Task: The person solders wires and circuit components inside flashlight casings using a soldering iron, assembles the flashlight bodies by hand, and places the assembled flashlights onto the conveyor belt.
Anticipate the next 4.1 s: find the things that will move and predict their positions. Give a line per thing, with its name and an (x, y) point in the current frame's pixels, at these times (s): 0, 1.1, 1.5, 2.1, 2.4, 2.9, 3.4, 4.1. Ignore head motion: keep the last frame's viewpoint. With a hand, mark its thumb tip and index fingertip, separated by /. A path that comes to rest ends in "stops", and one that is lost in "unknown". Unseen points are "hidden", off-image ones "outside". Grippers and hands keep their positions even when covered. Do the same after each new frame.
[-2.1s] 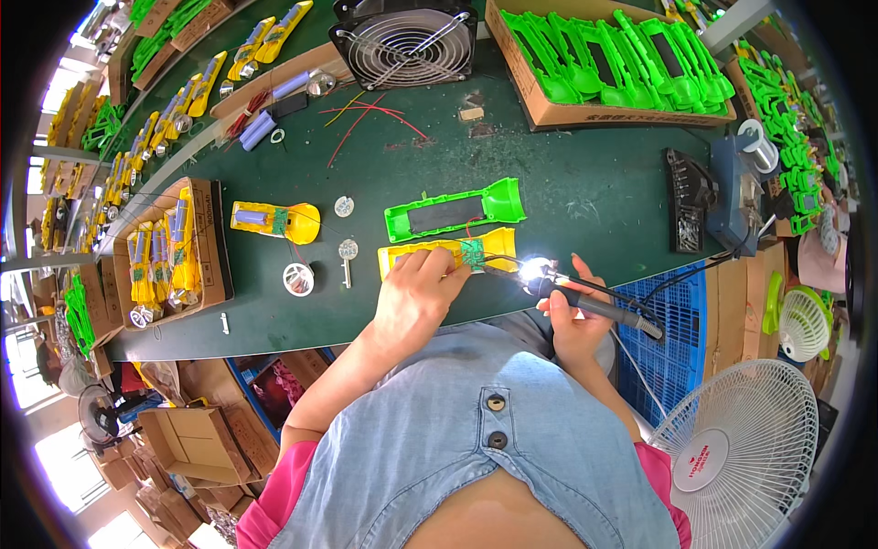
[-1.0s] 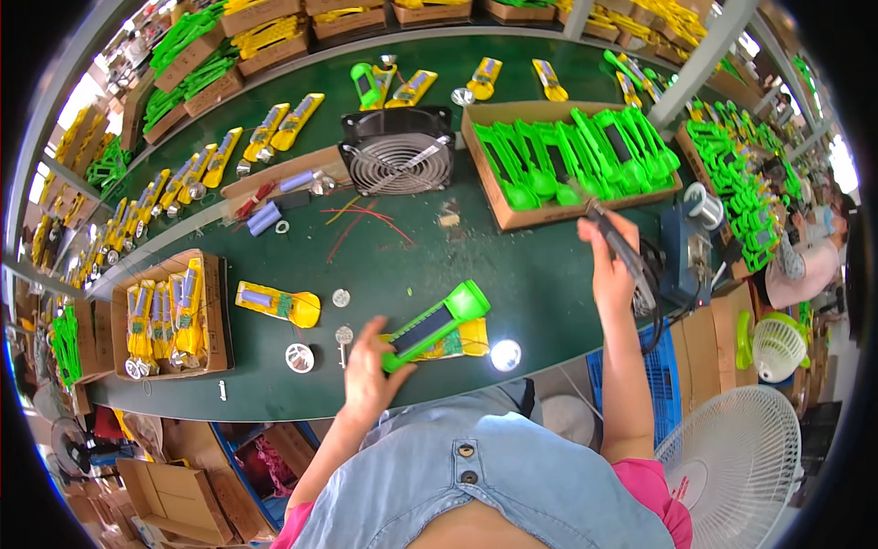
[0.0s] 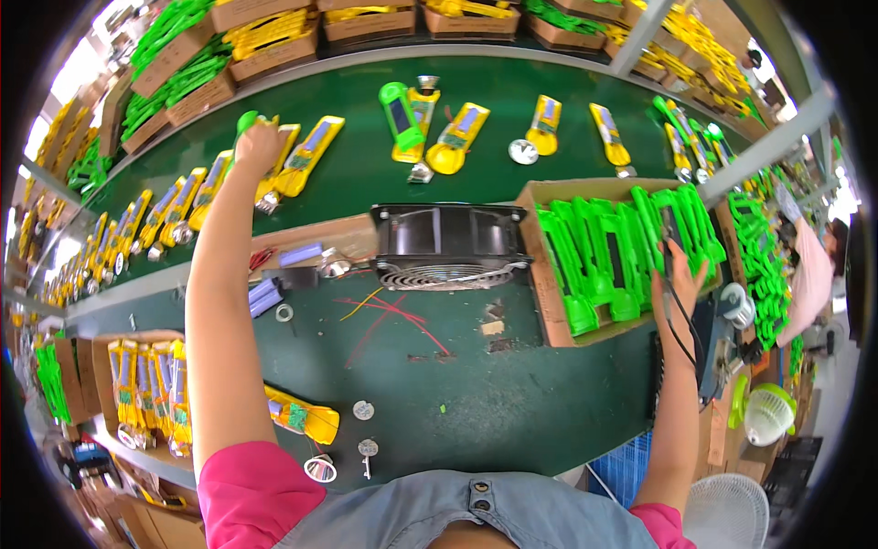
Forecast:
soldering iron: (669, 236) (554, 421) (548, 433) (563, 428) (572, 436) (537, 422) (533, 423) (554, 429)
green flashlight casing half: (247, 128) (269, 168) stops
yellow flashlight half with battery and circuit: (263, 130) (280, 176) stops
green flashlight casing half: (650, 231) (510, 392) (496, 411) (486, 420) (515, 433) (476, 431) stops
yellow flashlight half with battery and circuit: (276, 159) (445, 457) (440, 474) stops
left hand: (291, 132)/(271, 140) (415, 463)/(406, 464) (487, 449)/(494, 440) (507, 462)/(526, 449) (478, 455)/(484, 447) (436, 430)/(437, 429) (436, 428)/(439, 425) (434, 424)/(435, 422)
right hand: (664, 273)/(674, 240) (550, 421)/(551, 408) (544, 433)/(555, 420) (545, 435)/(554, 413) (553, 441)/(564, 422) (532, 423)/(535, 411) (521, 426)/(523, 415) (542, 430)/(547, 416)

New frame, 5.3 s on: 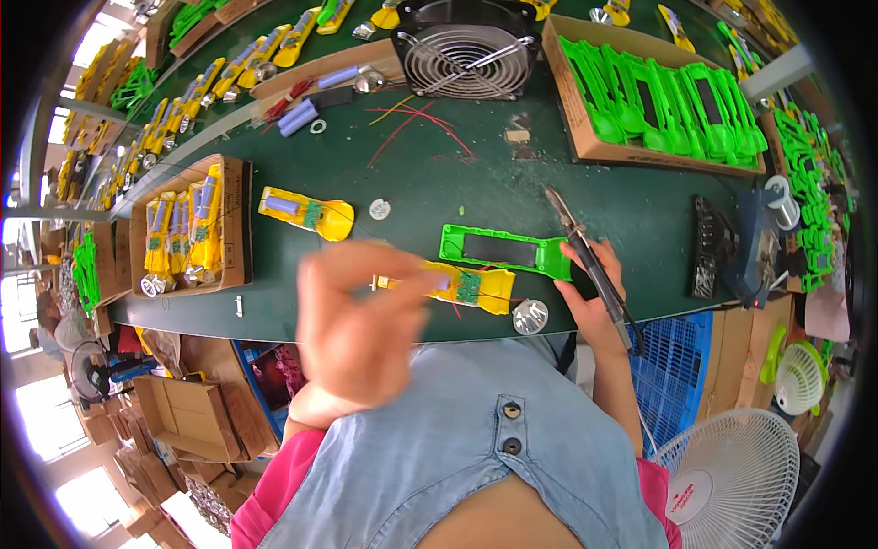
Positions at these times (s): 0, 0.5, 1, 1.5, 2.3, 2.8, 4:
soldering iron: (590, 264) (583, 266) (600, 272) (588, 255) (548, 279) (519, 274) (580, 319)
green flashlight casing half: (505, 251) (501, 251) (468, 251) (468, 251) (468, 251) (468, 247) (482, 223)
yellow flashlight half with battery and circuit: (450, 284) (450, 284) (450, 284) (450, 284) (450, 284) (450, 284) (463, 268)
left hand: (428, 302)/(440, 270) (491, 278)/(499, 268) (481, 258)/(485, 257) (479, 257)/(483, 256) (479, 259)/(482, 257) (477, 262)/(479, 260) (471, 282)/(468, 277)
right hand: (563, 281)/(576, 248) (559, 276)/(570, 243) (578, 272)/(594, 257) (567, 259)/(572, 247) (520, 305)/(547, 266) (495, 321)/(518, 259) (553, 315)/(572, 301)

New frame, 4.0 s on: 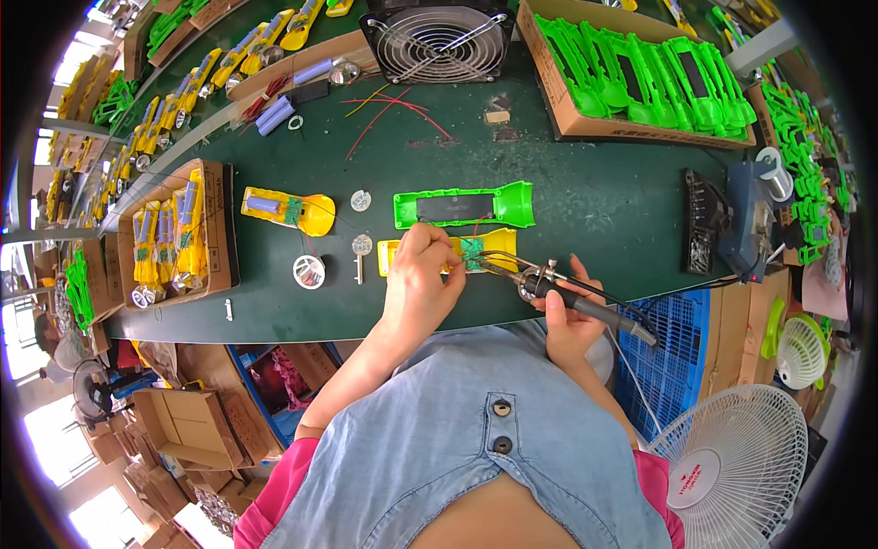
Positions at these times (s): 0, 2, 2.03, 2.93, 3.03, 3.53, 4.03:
soldering iron: (573, 299) (582, 301) (582, 302) (579, 300) (580, 300) (609, 288) (664, 264)
yellow flashlight half with battery and circuit: (449, 254) (450, 253) (451, 254) (450, 254) (450, 255) (451, 250) outside
left hand: (458, 267)/(454, 263) (457, 275)/(469, 259) (457, 277)/(470, 260) (456, 290)/(466, 264) (456, 290)/(466, 266) (456, 281)/(471, 256) (397, 235)/(401, 216)
right hand: (545, 296)/(564, 281) (557, 296)/(572, 280) (558, 297)/(573, 280) (552, 297)/(567, 281) (553, 298)/(567, 282) (580, 283)/(594, 267) (654, 262)/(672, 243)

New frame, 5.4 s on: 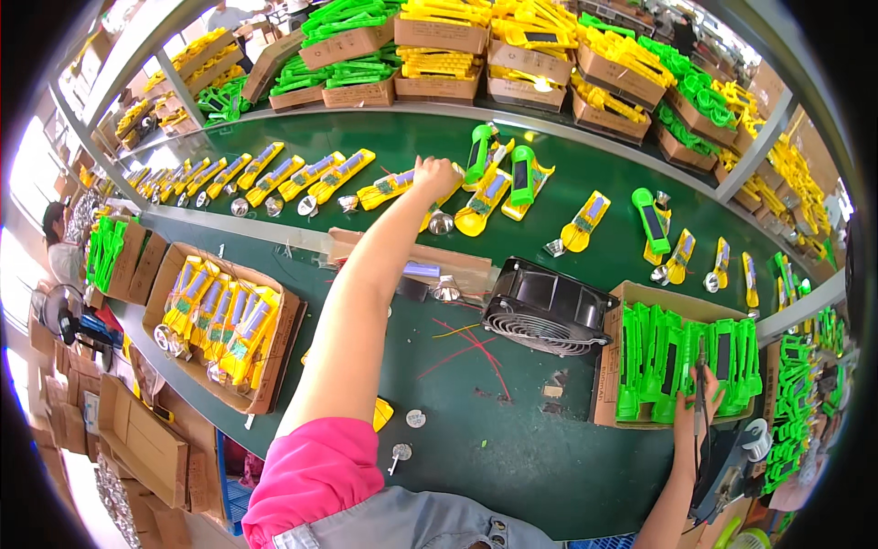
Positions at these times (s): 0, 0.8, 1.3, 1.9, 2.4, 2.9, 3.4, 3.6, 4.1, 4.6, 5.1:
soldering iron: (701, 391) (630, 496) (563, 505) (561, 498) (549, 524) (548, 498) (545, 496) (557, 506) (559, 515) (559, 511) (546, 499)
green flashlight casing half: (702, 364) (597, 450) (552, 457) (549, 454) (504, 484) (498, 483) (498, 483) (498, 483) (504, 488) (505, 486) (485, 473)
yellow flashlight half with battery and circuit: (442, 187) (440, 450) (476, 529) stops
left hand: (463, 177)/(450, 170) (399, 418)/(396, 404) (469, 520)/(476, 517) (482, 519)/(483, 519) (468, 464)/(473, 462) (460, 466)/(464, 467) (457, 468)/(464, 466) (456, 468)/(464, 465) (454, 467)/(460, 465) (473, 506)/(482, 501) (488, 492)/(495, 489)
right hand: (686, 399)/(709, 368) (617, 493)/(624, 482) (562, 498)/(574, 489) (558, 495)/(571, 491) (536, 516)/(549, 509) (539, 494)/(544, 488) (534, 494)/(539, 486) (542, 503)/(550, 494) (534, 518)/(565, 502) (537, 514)/(567, 499) (525, 504)/(553, 487)

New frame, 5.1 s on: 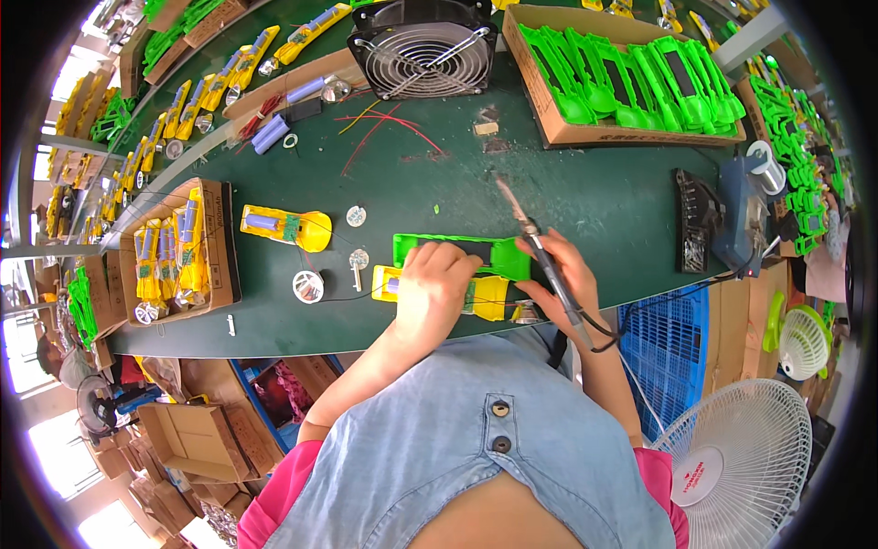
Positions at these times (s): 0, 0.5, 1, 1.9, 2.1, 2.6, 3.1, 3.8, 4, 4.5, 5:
soldering iron: (546, 264) (585, 260) (577, 251) (510, 277) (510, 277) (530, 251) (579, 317) (576, 310) (593, 308) stops
green flashlight casing half: (462, 255) (453, 255) (453, 255) (453, 255) (453, 255) (463, 232) stops
yellow flashlight half with battery and circuit: (440, 291) (440, 291) (440, 291) (440, 291) (440, 291) (451, 274) stops
left hand: (474, 275)/(480, 268) (463, 260)/(468, 259) (464, 259)/(468, 260) (463, 261)/(466, 259) (460, 266)/(464, 260) (471, 278)/(468, 272) (465, 282)/(463, 276) (464, 275)/(463, 273) (464, 275)/(463, 273) (464, 275)/(462, 270) (385, 304)/(376, 299)
right hand: (527, 280)/(545, 243) (572, 264)/(579, 247) (555, 257)/(560, 244) (488, 326)/(514, 260) (487, 323)/(509, 258) (510, 289)/(529, 227) (561, 310)/(575, 300) (550, 309)/(564, 293) (568, 304)/(582, 286) (572, 306)/(587, 289) (570, 307)/(583, 295)

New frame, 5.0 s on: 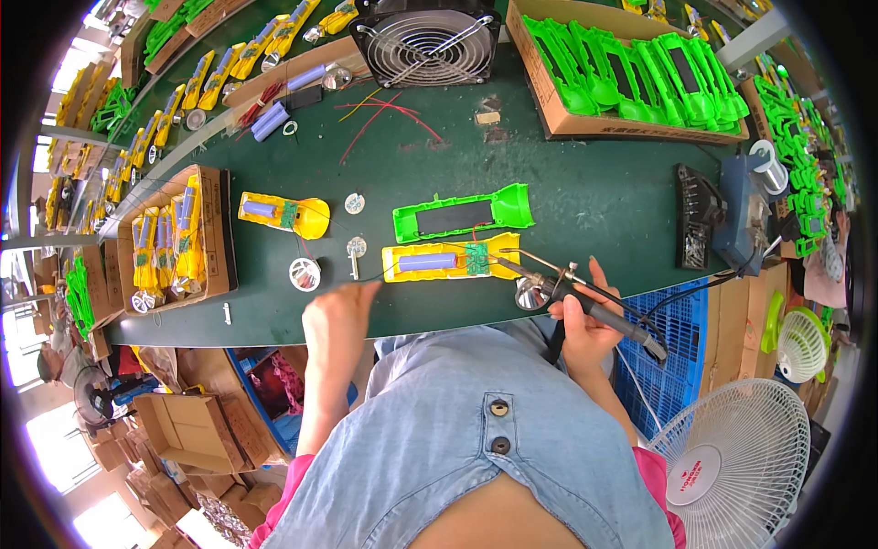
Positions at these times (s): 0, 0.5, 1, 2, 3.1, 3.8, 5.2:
soldering iron: (590, 306) (580, 307) (583, 304) (616, 297) (754, 137) (734, 128) (563, 268)
green flashlight casing half: (462, 215) (462, 215) (462, 215) (466, 211) outside outside hidden
yellow flashlight half with battery and circuit: (451, 259) (450, 260) (451, 259) (457, 255) outside outside hidden
green flashlight casing half: hidden hidden hidden hidden (724, 86) (713, 79) (500, 242)
yellow flashlight half with battery and circuit: hidden hidden hidden hidden (275, 37) (308, 2) (444, 272)
left hand: (381, 295)/(371, 289) (459, 284)/(466, 271) (457, 286)/(467, 274) (445, 253)/(452, 237) outside (316, 8)/outside (468, 243)/(474, 219)
right hand: (567, 299)/(581, 287) (559, 302)/(568, 289) (557, 299)/(570, 282) (596, 288)/(606, 273) (740, 121)/(748, 113) (722, 112)/(729, 91) (551, 272)/(566, 247)

